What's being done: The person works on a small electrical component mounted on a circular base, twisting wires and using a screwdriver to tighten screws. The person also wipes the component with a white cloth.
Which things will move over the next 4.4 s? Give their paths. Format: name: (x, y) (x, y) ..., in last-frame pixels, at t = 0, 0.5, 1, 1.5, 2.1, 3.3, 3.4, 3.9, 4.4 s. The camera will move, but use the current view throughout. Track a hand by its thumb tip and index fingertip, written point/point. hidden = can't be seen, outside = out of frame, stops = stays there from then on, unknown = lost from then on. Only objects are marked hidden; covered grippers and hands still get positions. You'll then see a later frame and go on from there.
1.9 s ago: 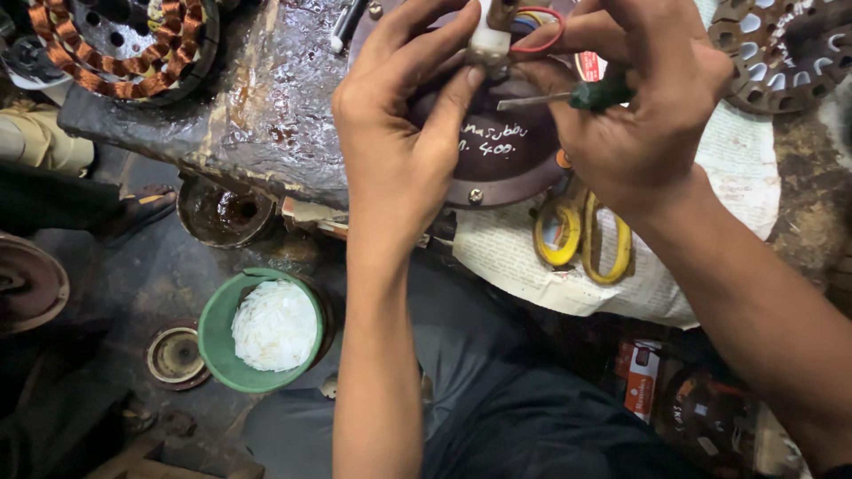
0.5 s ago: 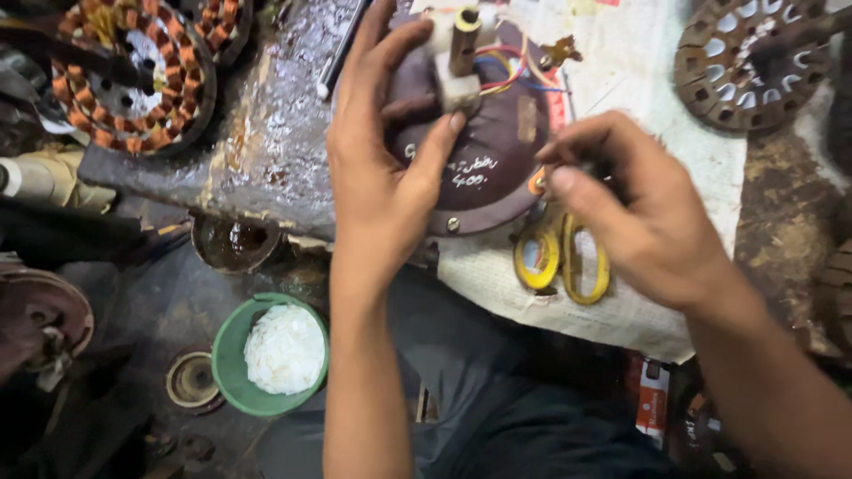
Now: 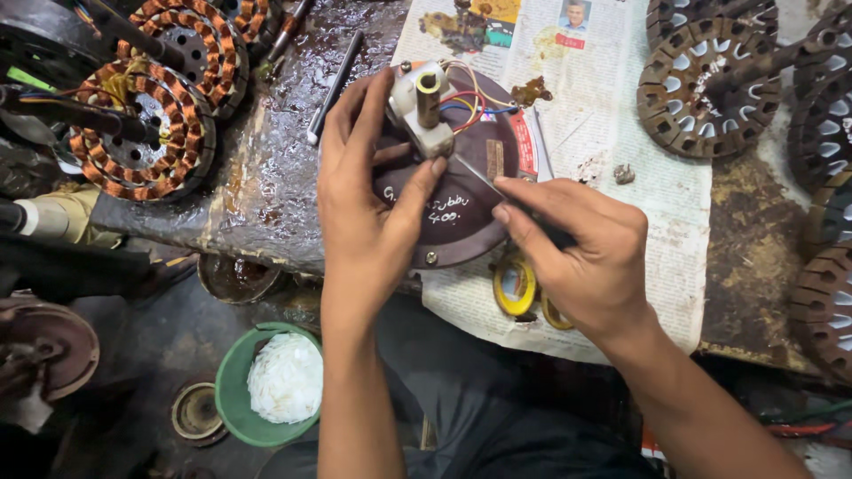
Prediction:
green-handled screwdriver: (513, 202) (507, 201) (501, 204) (502, 199) (505, 201) (506, 193) (507, 193) (509, 195) (523, 184)
round maroon fan motor with shaft, capacitor and wired connector: (433, 162) (431, 163) (429, 164) (427, 164) (427, 164) (450, 158) stops
left hand: (436, 165)/(387, 83) (437, 163)/(386, 81) (437, 163)/(384, 81) (439, 162)/(384, 83) (443, 148)/(381, 86) (434, 162)/(391, 94) (434, 164)/(391, 97) (435, 164)/(394, 100) (440, 162)/(394, 98)
right hand: (504, 212)/(504, 180) (498, 207)/(497, 176) (493, 209)/(493, 178) (493, 207)/(494, 175) (495, 206)/(498, 173) (499, 206)/(507, 171) (500, 206)/(507, 171) (502, 203)/(507, 172) (507, 192)/(526, 172)

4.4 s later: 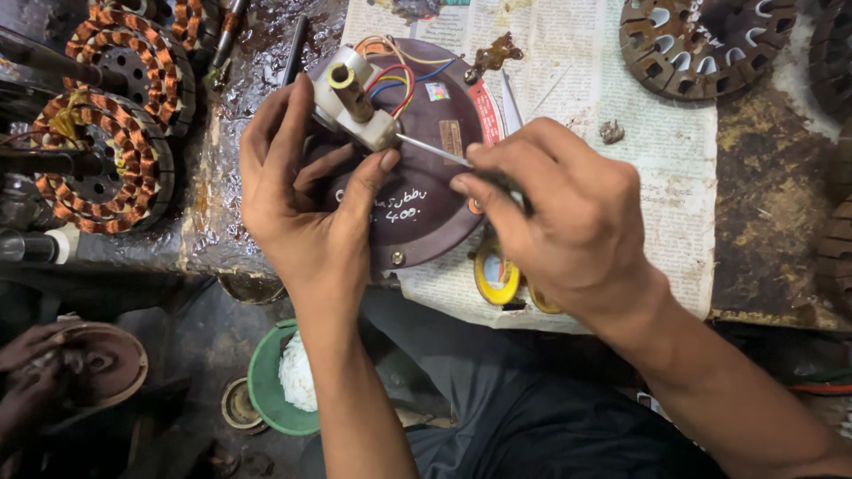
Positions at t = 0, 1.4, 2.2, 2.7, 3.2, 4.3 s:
green-handled screwdriver: (477, 169) (482, 150) (474, 163) (478, 162) (470, 175) (489, 213)
round maroon fan motor with shaft, capacitor and wired connector: (397, 150) (383, 152) (382, 151) (381, 153) (378, 156) (387, 150)
left hand: (389, 151)/(313, 90) (387, 145)/(301, 100) (386, 145)/(301, 95) (385, 144)/(306, 95) (381, 145)/(304, 90) (345, 156)/(322, 93)
right hand: (460, 180)/(476, 155) (472, 163)/(485, 143) (457, 165)/(483, 148) (464, 159)/(478, 139) (457, 180)/(464, 158) (445, 210)/(443, 166)

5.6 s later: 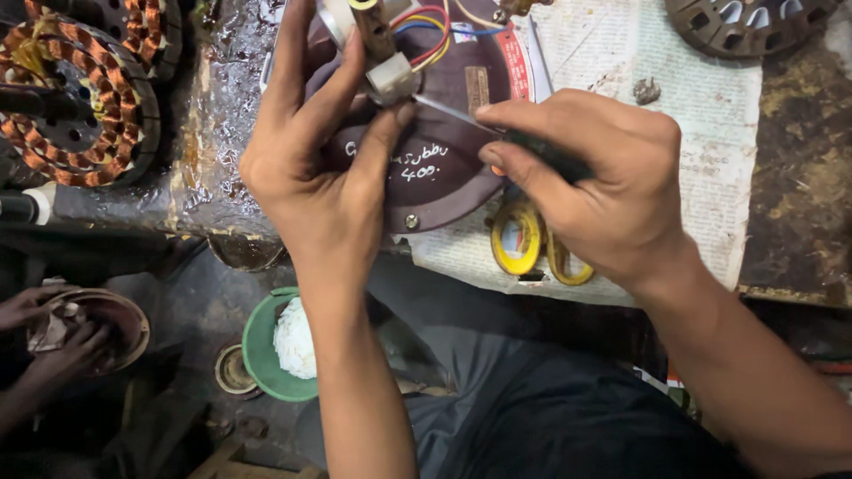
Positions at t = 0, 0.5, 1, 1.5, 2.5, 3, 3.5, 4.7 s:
green-handled screwdriver: (506, 134) (493, 136) (507, 92) (551, 123) (482, 121) (481, 113) (475, 137) (500, 66)
round maroon fan motor with shaft, capacitor and wired connector: (405, 101) (403, 100) (403, 95) (397, 98) (382, 101) (368, 109) stops
left hand: (400, 112)/(362, 49) (407, 102)/(359, 54) (409, 92)/(364, 61) (389, 98)/(344, 44) (335, 99)/(327, 33) (329, 107)/(309, 38) (348, 103)/(324, 45) (370, 105)/(334, 61)
right hand: (495, 147)/(494, 111) (484, 138)/(484, 110) (504, 79)/(502, 86) (543, 66)/(522, 86) (479, 116)/(443, 107) (442, 120)/(431, 110) (450, 94)/(418, 94) (443, 79)/(459, 40)

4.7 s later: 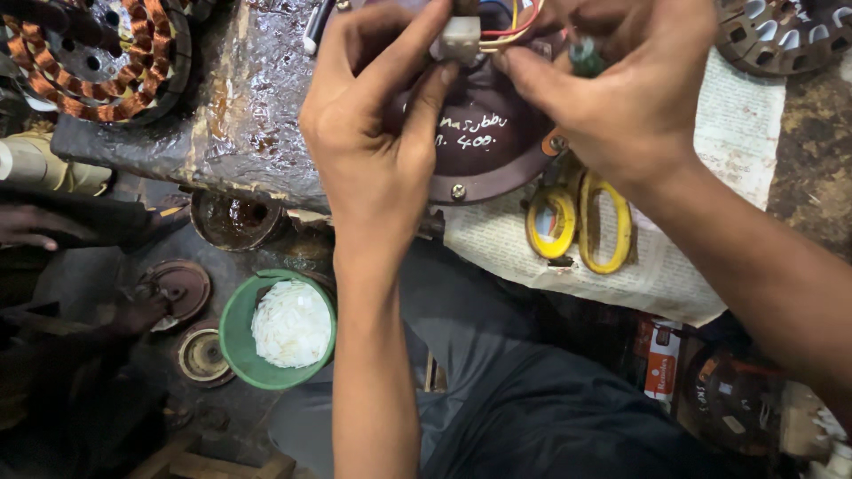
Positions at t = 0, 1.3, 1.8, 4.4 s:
green-handled screwdriver: (580, 48) (578, 32) (567, 37) (565, 103)
round maroon fan motor with shaft, capacitor and wired connector: (450, 75) (458, 83) (461, 80) (483, 102)
left hand: (449, 69)/(437, 14) (456, 74)/(449, 22) (451, 75)/(443, 25) (451, 73)/(439, 66)
right hand: (519, 56)/(546, 17) (512, 53)/(518, 36) (500, 60)/(520, 47) (527, 105)/(544, 111)

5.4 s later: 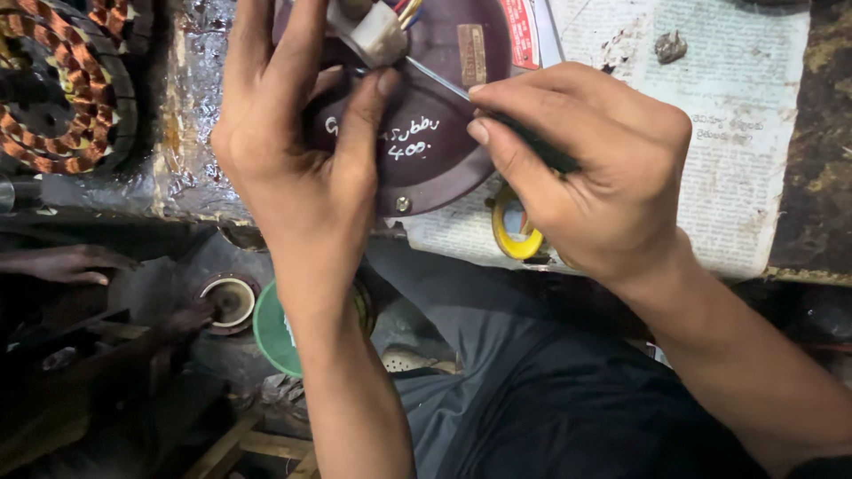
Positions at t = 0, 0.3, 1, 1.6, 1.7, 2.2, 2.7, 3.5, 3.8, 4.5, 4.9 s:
green-handled screwdriver: (495, 116) (490, 123) (499, 111) (497, 101) (503, 105) (491, 101) (478, 112) (489, 106) (464, 118) (445, 123) (448, 101)
round maroon fan motor with shaft, capacitor and wired connector: (397, 69) (396, 74) (392, 76) (389, 80) (388, 79) (383, 81) (381, 82) (385, 79) (382, 83) (371, 81) (368, 74)
left hand: (367, 102)/outside (368, 95)/(322, 9) (374, 90)/(322, 16) (378, 87)/(320, 21) (384, 89)/(321, 18) (377, 89)/(315, 14) (375, 88)/(312, 13) (380, 85)/(318, 9) (379, 90)/(317, 16) (376, 99)/(298, 4) (372, 96)/outside
right hand: (488, 121)/(487, 95) (482, 130)/(486, 102) (507, 113)/(517, 75) (493, 88)/(529, 85) (497, 79)/(532, 80) (474, 107)/(511, 56) (469, 99)/(511, 67) (499, 100)/(519, 84) (496, 107)/(513, 68) (478, 111)/(500, 73) (483, 97)/(494, 63)

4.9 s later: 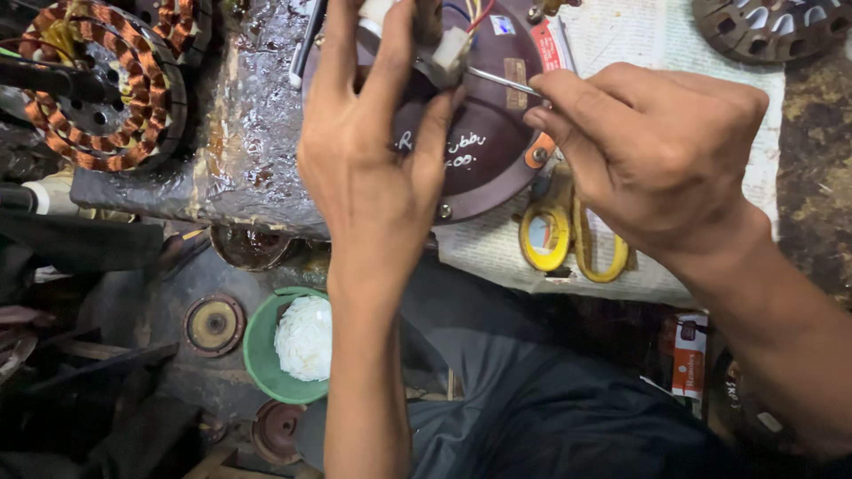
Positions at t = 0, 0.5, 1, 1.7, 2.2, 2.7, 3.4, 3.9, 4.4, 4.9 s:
green-handled screwdriver: (552, 98) (531, 115) (527, 125) (526, 114) (569, 139) (691, 86) (698, 20) stops
round maroon fan motor with shaft, capacitor and wired connector: (442, 89) (432, 89) (435, 95) (431, 96) (443, 100) (463, 78) (456, 47) (437, 38) (430, 27) (435, 50)
left hand: (437, 110)/(403, 16) (434, 103)/(395, 19) (437, 108)/(400, 26) (443, 95)/(398, 24) (446, 99)/(405, 14) (437, 98)/outside (451, 89)/(435, 35) (436, 89)/(446, 32) (442, 69)/(444, 52) (459, 60)/(442, 24)
right hand: (537, 115)/(550, 87) (529, 122)/(534, 91) (534, 109)/(523, 89) (537, 127)/(525, 85) (551, 122)/(526, 138) (646, 96)/(655, 65) (682, 80)/(664, 53) (614, 16)/outside outside (696, 6)/outside

